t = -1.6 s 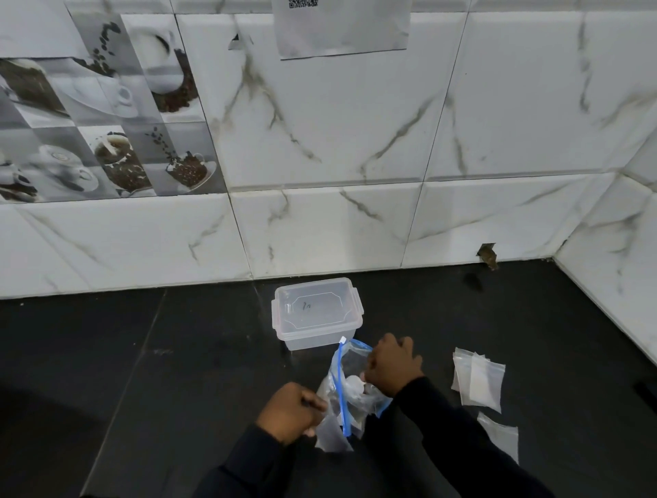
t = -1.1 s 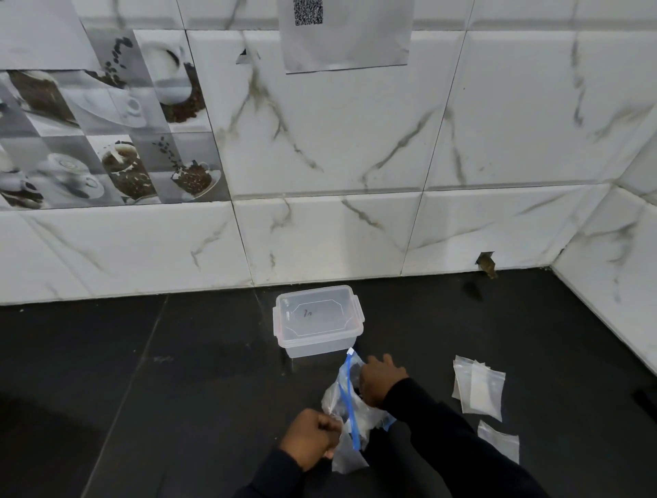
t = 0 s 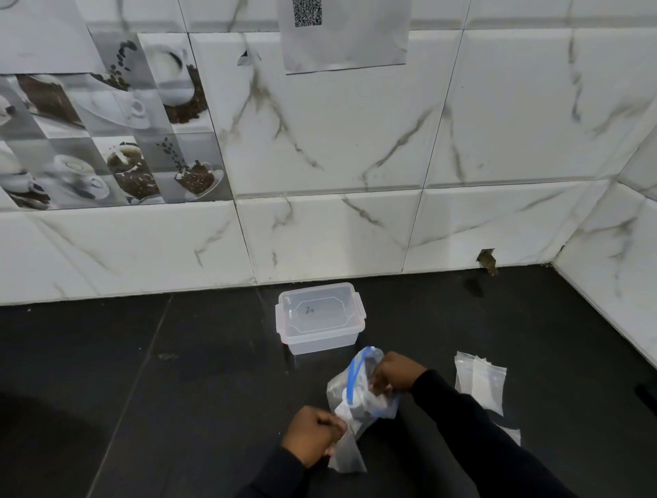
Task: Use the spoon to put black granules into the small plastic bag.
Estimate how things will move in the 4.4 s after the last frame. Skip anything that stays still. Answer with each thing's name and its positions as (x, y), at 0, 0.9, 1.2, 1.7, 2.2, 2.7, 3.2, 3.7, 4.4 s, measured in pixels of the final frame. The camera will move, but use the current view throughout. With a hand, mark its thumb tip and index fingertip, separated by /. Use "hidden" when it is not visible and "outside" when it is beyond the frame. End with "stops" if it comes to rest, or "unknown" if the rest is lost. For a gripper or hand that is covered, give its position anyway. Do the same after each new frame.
large clear bag with blue zipper: (357, 392) (364, 384) (356, 383) (368, 380) stops
white plastic spoon: hidden hidden hidden (393, 352) (365, 355) (358, 365) (400, 337) (376, 342) hidden
small clear zip bag: (347, 450) (363, 427) (358, 452) (328, 404) (352, 381) (347, 382) (339, 383) (338, 391) (443, 302)
left hand: (335, 435)/(346, 437) (352, 422)/(364, 411) (347, 444)/(358, 436) (316, 403)/(325, 393) (338, 371)/(352, 366) (336, 374)/(348, 372) (329, 376)/(341, 372) (329, 381)/(343, 378) (443, 291)/(429, 256)
right hand: (373, 394)/(377, 395) (388, 380)/(387, 386) (379, 371)/(382, 371) (403, 355)/(408, 360) (372, 360)/(377, 364) (369, 380)/(370, 376) (402, 339)/(409, 346) (375, 340)/(384, 343) (463, 286)/(477, 272)

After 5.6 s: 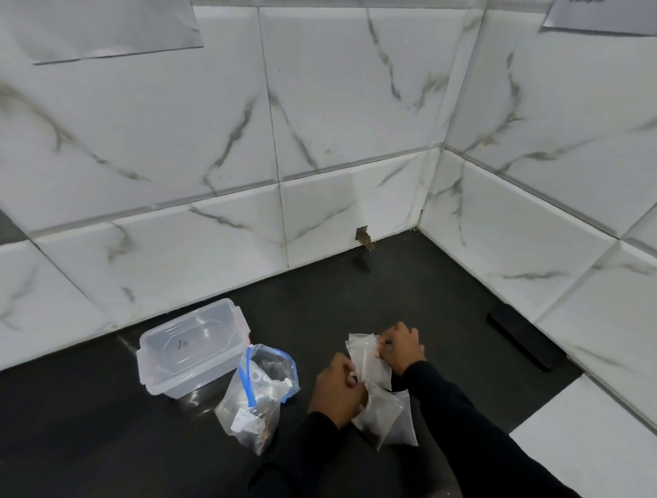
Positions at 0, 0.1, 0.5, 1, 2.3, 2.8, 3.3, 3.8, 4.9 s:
large clear bag with blue zipper: (258, 396) (258, 396) (258, 396) (258, 396) (211, 427) (223, 404) (217, 401) (245, 407) (189, 453)
white plastic spoon: hidden hidden hidden hidden (206, 400) (225, 392) (243, 385) (282, 357) (237, 388)
small clear zip bag: (371, 359) (365, 360) (308, 345) (164, 381) hidden hidden (244, 466) (203, 443) (235, 413)
left hand: (360, 387)/(354, 378) (361, 365)/(353, 362) (302, 335)/(310, 356) (149, 378)/(164, 377) (227, 473)/(228, 474) (222, 436)/(235, 434) (228, 466)/(238, 465) (193, 446)/(207, 436) (220, 401)/(229, 401)
right hand: (379, 351)/(377, 350) (374, 353)/(375, 355) (310, 348)/(310, 347) (258, 332)/(257, 333) (241, 394)/(231, 402) (265, 403)/(263, 412) (253, 382)/(247, 385) (287, 352)/(294, 356) (250, 401)/(256, 408)

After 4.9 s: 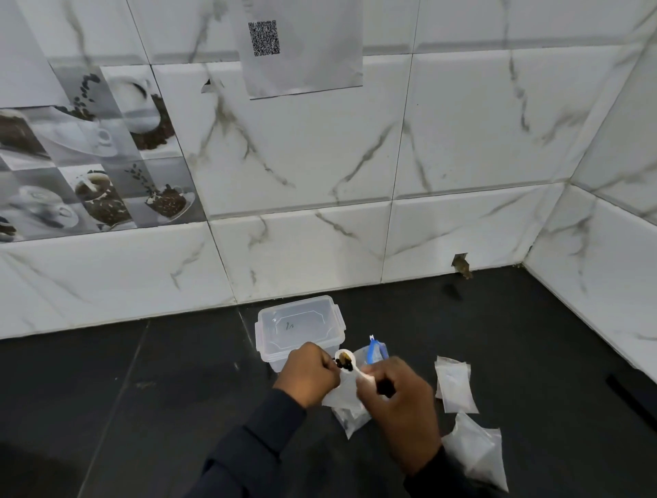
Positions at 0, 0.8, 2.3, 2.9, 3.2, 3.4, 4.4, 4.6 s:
large clear bag with blue zipper: (356, 395) (356, 395) (347, 384) (333, 377) (332, 373) (336, 379) (345, 382) (345, 382)
white plastic spoon: (353, 367) (345, 379) (353, 390) hidden hidden hidden (357, 324) (351, 332)
small clear zip bag: (342, 391) (340, 399) (351, 455) (344, 426) (332, 444) (329, 443) (351, 355) (347, 359)
left hand: (330, 377)/(336, 380) (331, 386)/(334, 381) (337, 452)/(350, 444) (337, 419)/(348, 421) (324, 445)/(337, 439) (318, 441)/(324, 438) (339, 340)/(341, 347) (339, 344)/(341, 345)
right hand: (362, 381)/(369, 388) (353, 394)/(347, 376) (379, 381)/(375, 391) (355, 387)/(358, 392) (360, 371)/(369, 377) (366, 369)/(371, 373) (362, 328)/(370, 338) (360, 339)/(369, 351)

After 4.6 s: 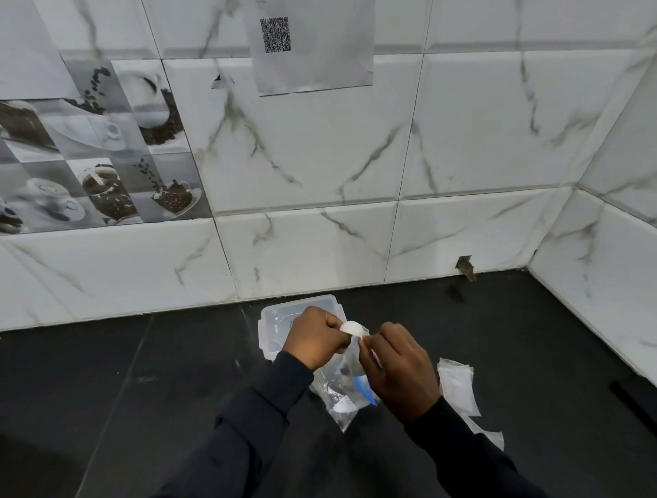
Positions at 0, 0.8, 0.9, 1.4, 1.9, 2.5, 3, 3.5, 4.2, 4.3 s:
white plastic spoon: (356, 332) (387, 356) (371, 367) hidden hidden hidden hidden hidden hidden hidden
small clear zip bag: (352, 358) (315, 444) (333, 455) (324, 426) (410, 334) (456, 450) (445, 452) stops
small clear zip bag: (459, 387) (459, 387) (459, 387) (459, 387) (459, 387) (459, 387) (460, 379) (425, 340) (313, 379) (310, 424)
left hand: (344, 343)/(346, 345) (314, 418)/(323, 415) (328, 433)/(336, 428) (311, 402)/(323, 402) (429, 337)/(430, 335) (460, 428)/(456, 432) (446, 360)/(440, 361) (413, 334)/(420, 339) (305, 356)/(314, 363) (296, 405)/(310, 408)
right hand: (365, 339)/(374, 351) (394, 357)/(391, 362) (381, 368)/(382, 376) (349, 376)/(342, 364) (437, 330)/(434, 319) (485, 414)/(497, 434) (473, 394)/(478, 397) (441, 347)/(441, 327) (387, 343)/(386, 349) (382, 372)/(375, 376)

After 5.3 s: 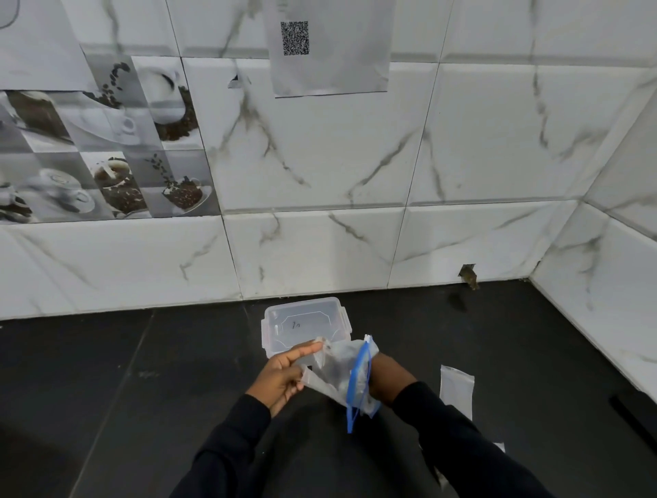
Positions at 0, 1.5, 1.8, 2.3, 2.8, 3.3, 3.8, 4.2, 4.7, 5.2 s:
large clear bag with blue zipper: (346, 377) (346, 383) (351, 387) (368, 377) (368, 377) (368, 377) (368, 377) (368, 377) (348, 371) (351, 368)
white plastic spoon: hidden hidden hidden (389, 371) (397, 365) (358, 399) (403, 352) (389, 378) hidden hidden
small clear zip bag: (320, 383) (331, 456) (327, 455) (331, 444) (353, 435) (353, 421) (342, 431) (355, 443) (349, 426) (339, 427)
left hand: (304, 377)/(321, 350) (313, 436)/(334, 422) (312, 440)/(320, 431) (319, 422)/(327, 421) (345, 402)/(349, 403) (345, 401)/(348, 400) (327, 409)/(332, 411) (337, 434)/(348, 428) (330, 416)/(338, 413) (320, 420)/(330, 411)
right hand: (355, 380)/(351, 373) (367, 378)/(367, 379) (374, 375)/(379, 377) (395, 366)/(401, 373) (406, 369)/(416, 387) (365, 411)/(368, 415) (411, 362)/(407, 369) (398, 380)/(401, 387) (366, 379)/(367, 378) (371, 367)/(381, 375)

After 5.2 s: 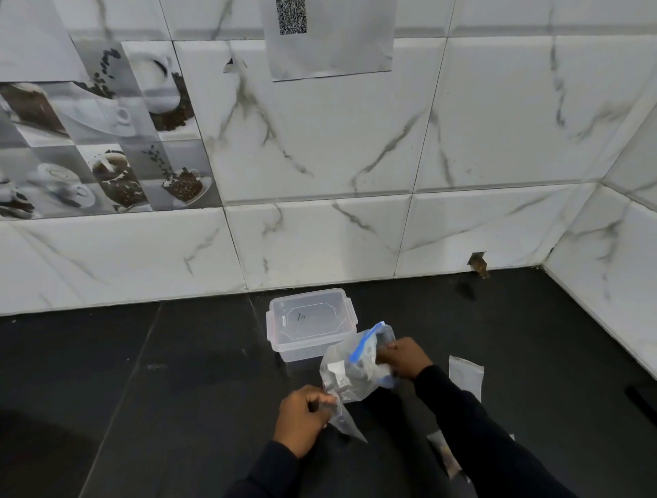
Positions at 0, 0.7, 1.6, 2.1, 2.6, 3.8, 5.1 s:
large clear bag with blue zipper: (356, 363) (350, 375) (352, 374) (365, 382) stops
white plastic spoon: hidden hidden (374, 359) (393, 341) (365, 374) hidden hidden
small clear zip bag: (346, 420) (357, 416) (333, 421) (349, 410) (355, 405) (332, 396) (467, 425)
left hand: (327, 413)/(336, 404) (338, 406)/(350, 399) (317, 413)/(323, 414) (339, 384)/(345, 381) (354, 378)/(351, 375) (318, 389)/(321, 393) (448, 419)/(442, 426)
right hand: (378, 359)/(389, 368) (370, 364)/(370, 365) (381, 358)/(381, 365) (399, 343)/(401, 349) (374, 396)/(376, 393) (332, 383)/(330, 369) (486, 426)/(486, 435)

